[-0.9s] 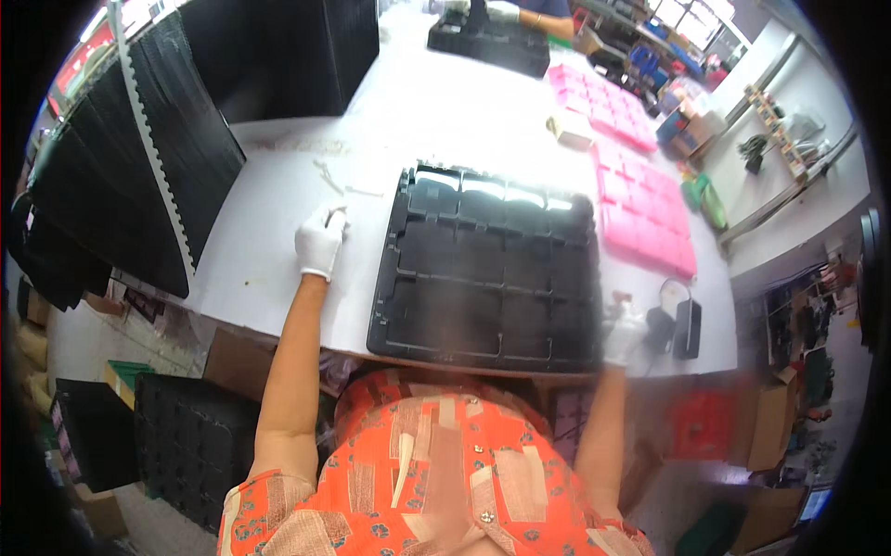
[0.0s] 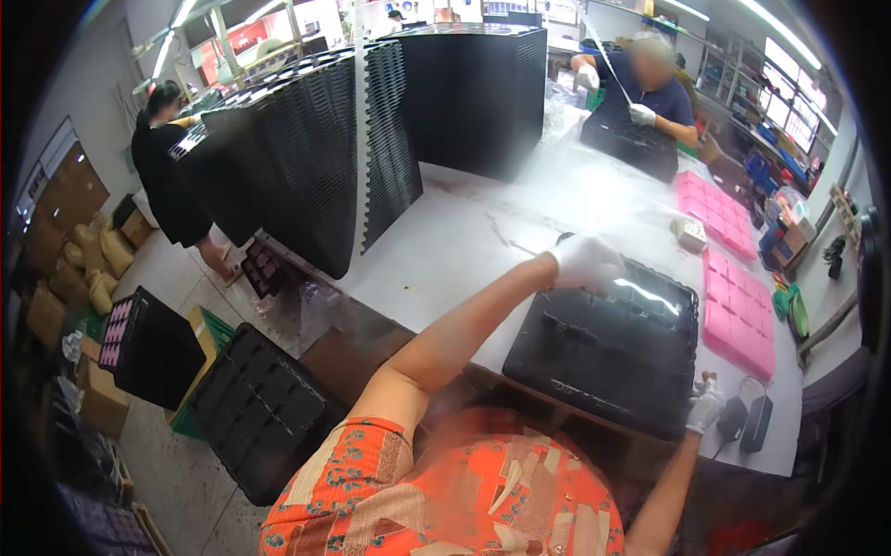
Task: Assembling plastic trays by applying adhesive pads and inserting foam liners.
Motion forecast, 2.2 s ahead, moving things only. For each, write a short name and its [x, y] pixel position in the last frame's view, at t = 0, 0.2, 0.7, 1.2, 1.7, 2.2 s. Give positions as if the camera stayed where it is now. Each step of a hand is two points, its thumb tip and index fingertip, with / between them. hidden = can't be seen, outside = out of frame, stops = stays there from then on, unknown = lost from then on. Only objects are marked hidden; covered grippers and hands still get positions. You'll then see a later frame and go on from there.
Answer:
left hand: [617, 276]/[620, 277] [558, 214]/[564, 211] [444, 216]/[448, 211] [461, 233]/[466, 226] [456, 235]/[463, 229] [487, 316]/[486, 326]
right hand: [711, 375]/[704, 372] [713, 370]/[706, 368] [713, 382]/[707, 379] [709, 386]/[713, 378] [753, 316]/[757, 312] [721, 344]/[726, 325]

